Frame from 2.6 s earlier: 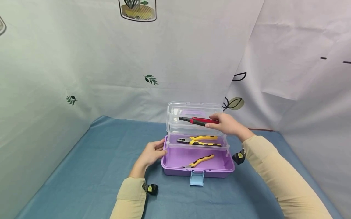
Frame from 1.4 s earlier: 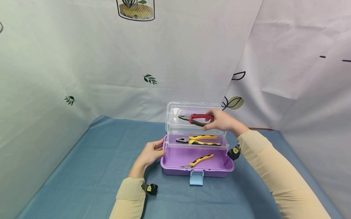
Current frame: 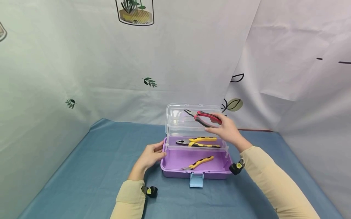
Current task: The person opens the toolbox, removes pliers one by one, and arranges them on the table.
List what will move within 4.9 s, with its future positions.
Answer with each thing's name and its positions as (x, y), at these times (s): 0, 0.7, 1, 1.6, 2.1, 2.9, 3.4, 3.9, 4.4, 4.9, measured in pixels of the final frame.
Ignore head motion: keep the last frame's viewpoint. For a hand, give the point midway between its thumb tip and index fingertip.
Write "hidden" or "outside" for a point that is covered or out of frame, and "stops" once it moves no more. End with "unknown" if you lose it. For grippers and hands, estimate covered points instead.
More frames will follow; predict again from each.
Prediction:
red and black handled pliers: (203, 118) (210, 118) (213, 118) (221, 121) (224, 126) (232, 132) (238, 133) (243, 135) (247, 135) (249, 137)
right hand: (206, 123) (214, 123) (217, 123) (224, 127) (227, 133) (235, 140) (241, 141) (246, 142) (250, 143) (253, 144)

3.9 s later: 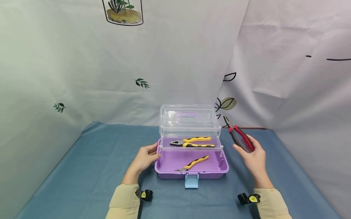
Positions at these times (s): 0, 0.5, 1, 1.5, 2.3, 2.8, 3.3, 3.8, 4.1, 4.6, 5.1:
red and black handled pliers: (237, 133) (241, 134) (243, 135) (244, 137) (244, 141) (244, 144) (243, 146) (243, 148) (243, 148) stops
right hand: (240, 141) (244, 141) (247, 143) (247, 145) (248, 149) (249, 152) (248, 154) (248, 156) (248, 157) (247, 159) (247, 161)

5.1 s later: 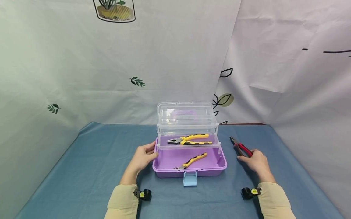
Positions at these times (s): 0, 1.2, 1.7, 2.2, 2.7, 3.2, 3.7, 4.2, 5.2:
red and black handled pliers: (240, 147) (240, 148) (236, 149) (234, 151) (223, 155) stops
right hand: (245, 157) (244, 158) (243, 156) (241, 152) (236, 147) (230, 142) (223, 138) (215, 140) (203, 143)

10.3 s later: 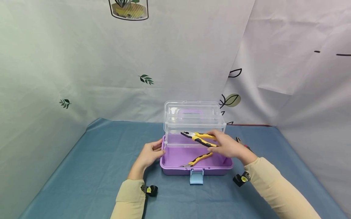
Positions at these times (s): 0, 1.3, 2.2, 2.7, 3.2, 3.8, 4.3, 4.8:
large yellow and black combination pliers: (200, 138) (199, 139) (205, 139) (209, 139) (213, 139) (220, 140) (226, 141) (233, 143)
right hand: (205, 142) (204, 144) (211, 144) (215, 144) (220, 145) (226, 146) (232, 149) (239, 151)

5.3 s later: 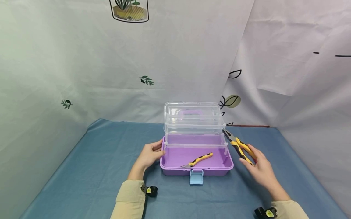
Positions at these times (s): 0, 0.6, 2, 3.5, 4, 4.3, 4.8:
large yellow and black combination pliers: (238, 145) (244, 147) (253, 146) (261, 144) stops
right hand: (243, 153) (249, 155) (259, 156) (268, 153) (268, 152) (268, 152) (266, 151)

